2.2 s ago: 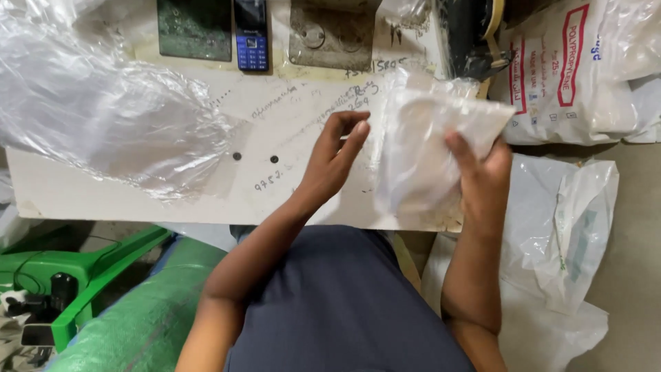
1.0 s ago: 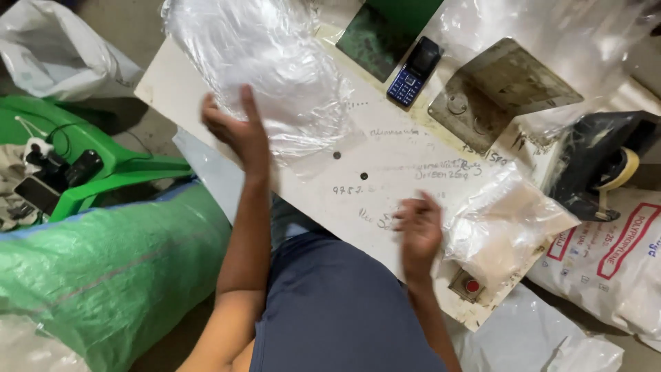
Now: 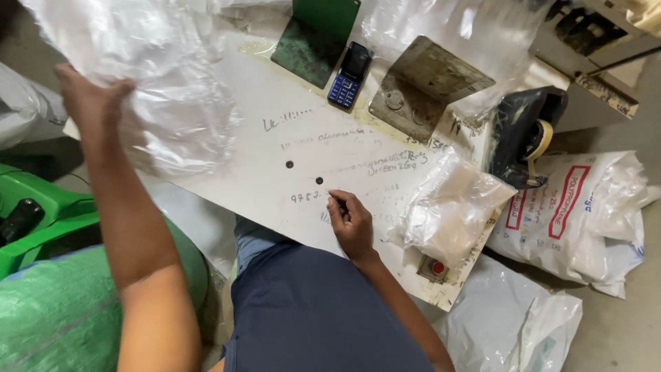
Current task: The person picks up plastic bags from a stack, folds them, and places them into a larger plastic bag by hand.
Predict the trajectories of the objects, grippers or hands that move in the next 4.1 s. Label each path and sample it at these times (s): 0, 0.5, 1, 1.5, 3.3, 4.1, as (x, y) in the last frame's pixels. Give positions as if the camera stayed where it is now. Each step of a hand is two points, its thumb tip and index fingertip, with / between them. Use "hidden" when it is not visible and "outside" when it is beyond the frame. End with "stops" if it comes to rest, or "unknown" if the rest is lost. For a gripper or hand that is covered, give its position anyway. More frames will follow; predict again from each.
stack of folded plastic bag packets: (456, 207) (456, 207) (435, 204) (376, 121) (340, 137) (340, 137)
blue keypad phone: (350, 75) (350, 75) (350, 75) (293, 75) hidden hidden
bundle of clear plastic bags: hidden hidden hidden hidden (575, 184) (345, 274)
bundle of clear plastic bags: hidden hidden hidden hidden (397, 193) (385, 175)
left hand: (134, 82)/(81, 71) (314, 142)/(303, 120) (421, 178)/(410, 167) (302, 92)/(277, 74) (417, 170)/(416, 137) (328, 286)/(302, 303)
right hand: (331, 203)/(329, 193) (415, 221)/(419, 212) (423, 196)/(453, 199) (381, 123)/(394, 115) outside (348, 293)/(328, 274)

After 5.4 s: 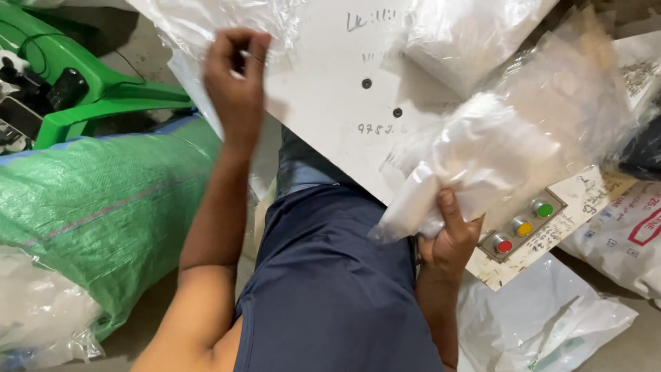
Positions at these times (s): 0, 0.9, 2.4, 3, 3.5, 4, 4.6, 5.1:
bundle of clear plastic bags: (470, 165) (455, 175) (409, 137) (416, 173) stops
bundle of clear plastic bags: (563, 98) (563, 98) (563, 98) (589, 130) (579, 227) (404, 238) (498, 160) (514, 154)
single clear plastic bag: hidden (267, 76) (414, 101) (424, 157) stops
left hand: (265, 38)/(258, 43) (308, 94)/(276, 77) (418, 195)/(416, 188) (572, 151)/(507, 106) (426, 220)/(449, 193) (371, 235)/(342, 235) (405, 180)/(389, 116) (410, 186)/(410, 100)
right hand: (444, 192)/(474, 171) (443, 185)/(473, 163) (418, 215)/(418, 181) (569, 157)/(600, 168) (539, 224)/(547, 191) (400, 237)/(373, 224) (426, 217)/(432, 194) (479, 192)/(498, 182)

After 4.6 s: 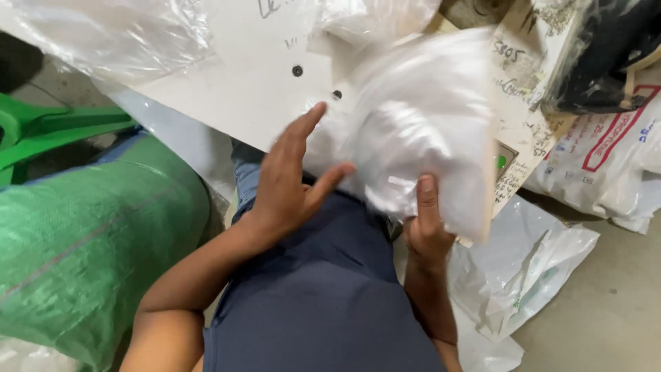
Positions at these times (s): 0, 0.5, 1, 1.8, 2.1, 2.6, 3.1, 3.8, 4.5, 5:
bundle of clear plastic bags: (429, 134) (445, 123) (408, 114) (411, 150) (396, 165) (380, 168) (389, 166) (386, 161) (408, 144) (439, 154)
single clear plastic bag: hidden hidden hidden hidden hidden hidden (145, 17) (294, 121) (371, 121) (414, 145)
left hand: (352, 167)/(319, 106) (365, 168)/(345, 81) (365, 163)/(359, 161) (396, 181)/(412, 134) (364, 178)/(327, 75) (134, 19)/(128, 25) outside/(122, 21) (340, 121)/(338, 112) (450, 214)/(456, 193) (439, 186)/(468, 167)
right hand: (386, 197)/(388, 172) (433, 161)/(450, 146) (418, 144)/(449, 118) (400, 167)/(418, 184) (395, 196)/(437, 177) (377, 192)/(385, 167) (387, 186)/(391, 172) (369, 188)/(382, 169) (424, 198)/(418, 189) (474, 161)/(492, 143)

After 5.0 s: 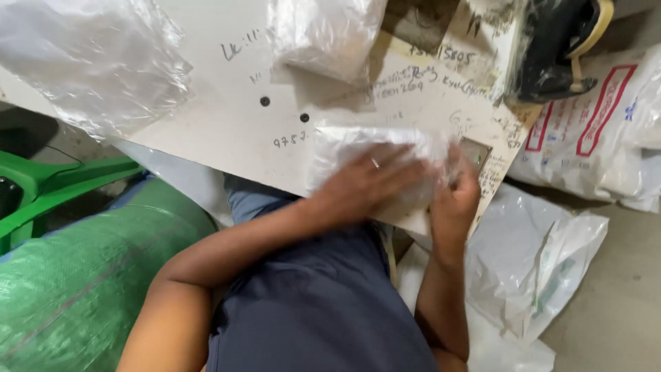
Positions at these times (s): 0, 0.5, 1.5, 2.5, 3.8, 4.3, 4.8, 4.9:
bundle of clear plastic bags: (377, 160) (373, 168) (360, 189) (396, 162) (386, 167) (375, 164) outside outside
single clear plastic bag: (377, 155) (381, 141) (360, 189) (396, 162) (386, 167) (375, 164) outside outside
left hand: (404, 190)/(427, 168) (378, 145)/(368, 136) (373, 165)/(390, 147) (389, 176)/(381, 169) (393, 150)/(379, 131) (362, 143)/(365, 120) outside outside
right hand: (435, 163)/(454, 144) (402, 148)/(410, 136) (380, 178)/(414, 147) (590, 80)/(594, 88) (406, 160)/(395, 185) (382, 168)/(394, 155) outside outside

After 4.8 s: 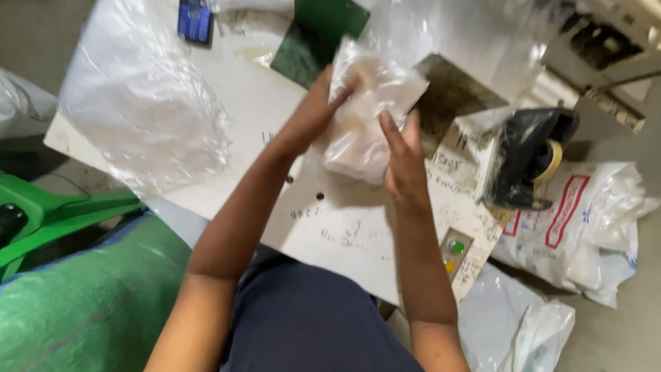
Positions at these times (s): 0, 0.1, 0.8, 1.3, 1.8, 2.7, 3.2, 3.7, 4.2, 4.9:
bundle of clear plastic bags: (475, 41) (475, 41) (475, 41) (475, 41) (475, 41) (481, 18) (624, 136) (450, 234) (321, 307) (383, 262)
bundle of clear plastic bags: hidden hidden hidden hidden hidden outside (330, 107) (323, 209) (318, 212) (318, 212)
left hand: (356, 78)/(359, 66) (375, 94)/(365, 70) (327, 112)/(298, 79) (369, 243)/(366, 214) (268, 169)/(296, 183) outside (293, 128)/(286, 107) (314, 191)/(287, 162) (307, 312)/(281, 337) (343, 253)/(333, 228)
right hand: (385, 112)/(398, 93) (381, 103)/(405, 93) (396, 161)/(422, 143) (351, 221)/(354, 218) (389, 202)/(391, 215) (505, 69)/(477, 81) outside unknown

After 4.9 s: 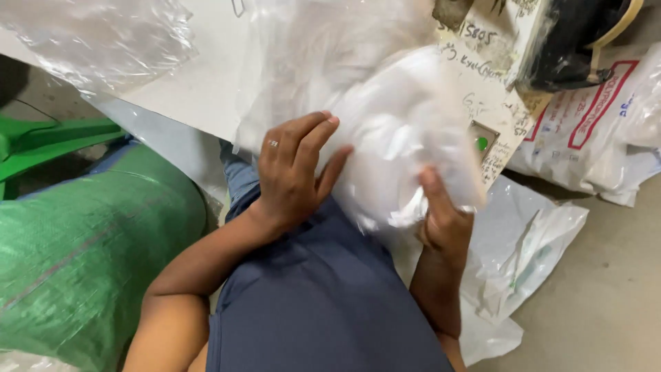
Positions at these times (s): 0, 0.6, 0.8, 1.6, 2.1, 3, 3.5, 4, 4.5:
bundle of clear plastic bags: (408, 145) (363, 147) (410, 130) (361, 147) (368, 166) (393, 141) (393, 141) (393, 141) hidden
bundle of clear plastic bags: (320, 62) (320, 62) (320, 62) (320, 62) (320, 62) (360, 79) (385, 251) (350, 227) (382, 145)
single clear plastic bag: hidden hidden hidden (251, 106) (295, 127) (337, 169) (337, 169) (337, 169) hidden
left hand: (351, 152)/(337, 118) (350, 171)/(356, 119) (172, 35)/(157, 43) (307, 106)/(314, 125) (361, 176)/(369, 172) (335, 98)/(294, 62) (330, 218)/(345, 196) (314, 232)/(297, 209) (329, 155)/(292, 95)
right hand: (385, 202)/(390, 183) (359, 188)/(381, 151) (397, 162)/(427, 139) (349, 179)/(374, 153) (350, 186)/(352, 165) (399, 123)/(435, 94) (429, 154)/(412, 143) (352, 220)/(325, 209) (370, 196)/(391, 161)

